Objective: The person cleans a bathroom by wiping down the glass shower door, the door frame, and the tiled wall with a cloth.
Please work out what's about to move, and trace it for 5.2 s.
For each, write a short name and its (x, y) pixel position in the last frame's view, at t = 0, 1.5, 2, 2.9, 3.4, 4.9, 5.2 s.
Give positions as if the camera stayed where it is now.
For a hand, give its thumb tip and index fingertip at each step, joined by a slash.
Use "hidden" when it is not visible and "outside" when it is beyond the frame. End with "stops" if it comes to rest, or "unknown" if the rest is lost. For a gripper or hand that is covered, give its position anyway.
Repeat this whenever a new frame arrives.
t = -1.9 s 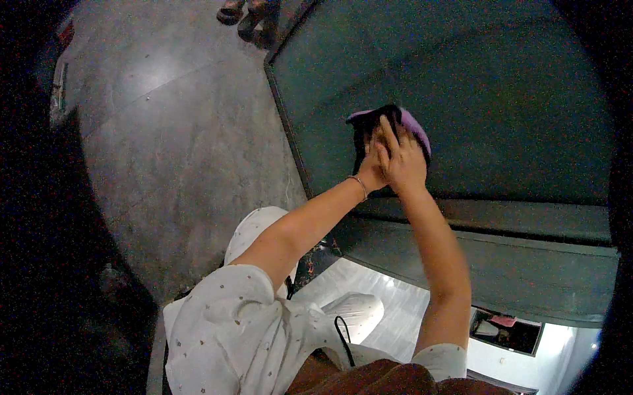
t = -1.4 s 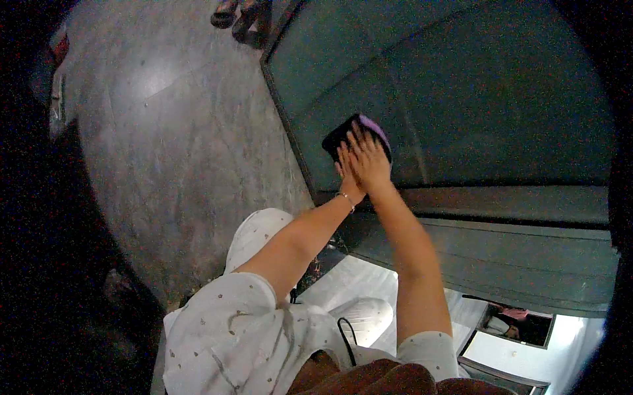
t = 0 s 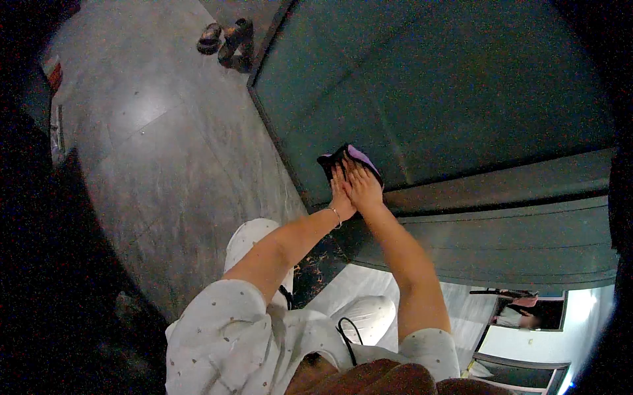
purple and black cleaning cloth: (350, 163) (310, 155) (292, 157) (296, 177) (270, 153) (339, 98) (316, 65)
left hand: (364, 188)/(354, 163) (320, 146)/(309, 137) (296, 157)/(288, 150) (286, 177)/(282, 173) (264, 151)/(259, 148) (354, 128)/(358, 106) (322, 72)/(327, 64)
right hand: (347, 180)/(347, 160) (444, 218)/(450, 195) (499, 213)/(542, 199) (495, 205)/(526, 192) (494, 200)/(519, 183) (491, 216)/(515, 205) (494, 222)/(519, 213)

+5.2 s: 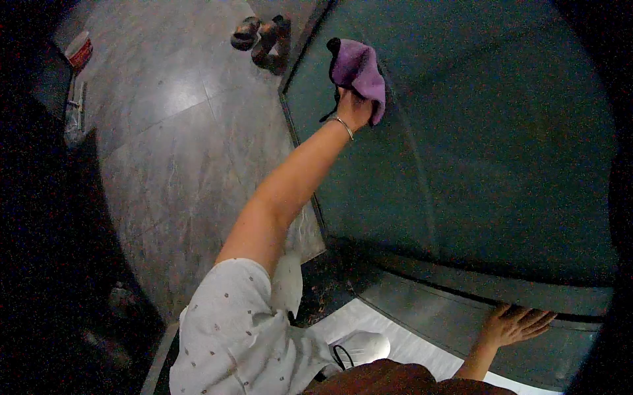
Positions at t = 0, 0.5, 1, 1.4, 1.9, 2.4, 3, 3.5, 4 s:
purple and black cleaning cloth: (357, 75) (333, 24) (304, 50) (281, 86) (284, 112) (307, 154) (347, 115) (329, 83) (306, 129)
left hand: (363, 85)/(370, 75) (342, 37)/(344, 25) (314, 57)/(313, 48) (286, 75)/(284, 72) (281, 106)/(278, 109) (317, 166)/(315, 166) (369, 151)/(370, 138) (360, 100)/(354, 79) (322, 136)/(311, 120)
right hand: (512, 298)/(538, 300) (521, 331)/(547, 336) unknown

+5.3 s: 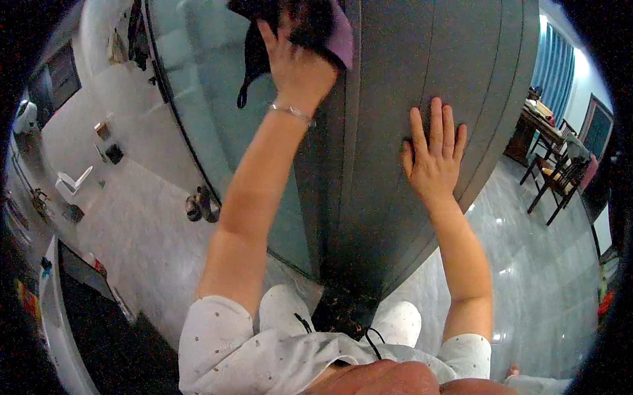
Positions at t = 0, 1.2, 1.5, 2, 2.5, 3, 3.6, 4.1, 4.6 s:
purple and black cleaning cloth: (309, 27) (436, 24) (451, 88) (461, 134) (449, 169) (445, 166) (397, 224) (424, 158) (385, 148)
left hand: (336, 30)/outside (449, 27)/outside (454, 123)/(473, 94) (460, 163)/(469, 142) (452, 183)/(463, 164) (446, 187)/(462, 160) (392, 228)/(407, 225) (413, 182)/(426, 156) (392, 172)/(404, 145)
right hand: (414, 139)/(419, 107) (420, 166)/(423, 130) (452, 192)/(477, 171) (460, 191)/(487, 174) (463, 192)/(484, 176) (465, 186)/(485, 170) (467, 192)/(482, 169) (458, 196)/(471, 179) (466, 193)/(480, 175)

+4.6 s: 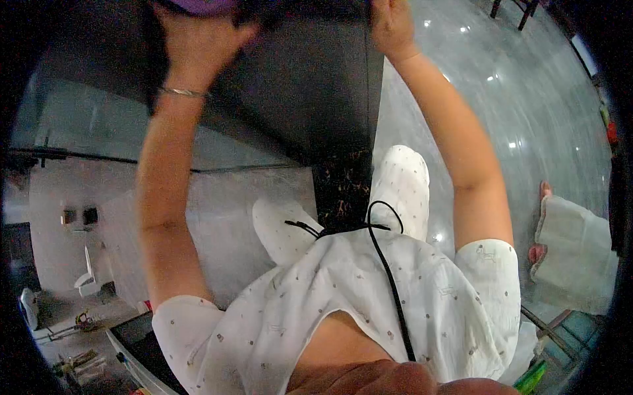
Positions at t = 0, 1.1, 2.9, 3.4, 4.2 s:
purple and black cleaning cloth: (210, 8) (337, 123) (292, 138) (257, 79) hidden
left hand: (247, 22)/outside (333, 128)/(339, 116) (287, 138)/(294, 129) (250, 91)/(255, 70) unknown

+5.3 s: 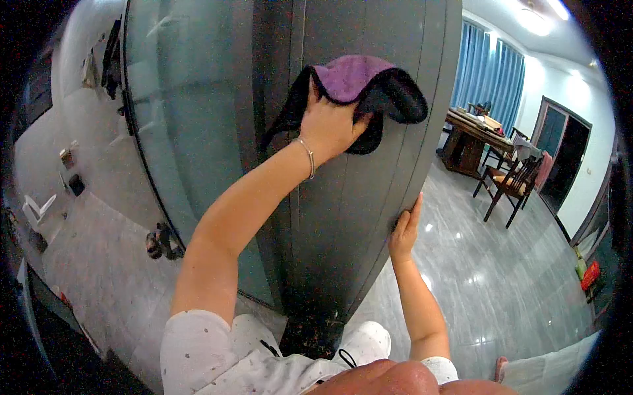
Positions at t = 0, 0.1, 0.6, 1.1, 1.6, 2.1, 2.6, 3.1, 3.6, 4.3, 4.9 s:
purple and black cleaning cloth: (352, 90) (351, 91) (340, 89) (357, 52) outside hidden outside hidden hidden outside outside
left hand: (371, 110)/(365, 83) (368, 113)/(362, 84) (353, 118)/(355, 85) (368, 76)/(367, 37) outside unknown
right hand: (406, 209)/(420, 192) (405, 208)/(420, 190) (434, 131)/(444, 121) (439, 133)/(449, 130) (419, 155)/(427, 132) (452, 153)/(452, 119) (489, 38)/(482, 11) outside outside outside (386, 2)/outside

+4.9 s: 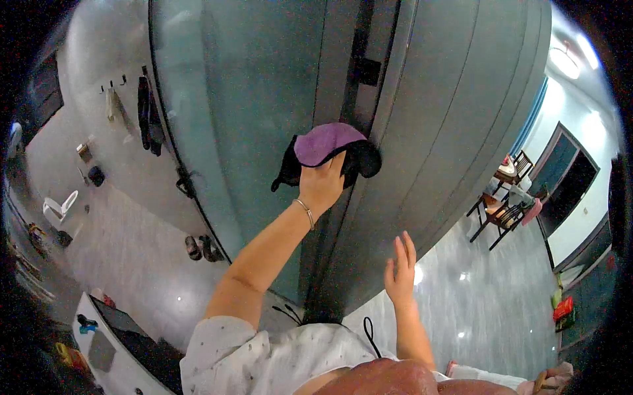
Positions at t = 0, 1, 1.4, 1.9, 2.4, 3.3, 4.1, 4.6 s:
purple and black cleaning cloth: (327, 151) (313, 204) (327, 108) (326, 121) (318, 188) (311, 244) (289, 231) (285, 247)
left hand: (340, 172)/(340, 146) (323, 218)/(323, 200) (340, 132)/(337, 101) (337, 142)/(336, 116) (327, 203)/(325, 192) (314, 251)/(315, 240) (295, 239)/(293, 228) (270, 228)/(286, 222)

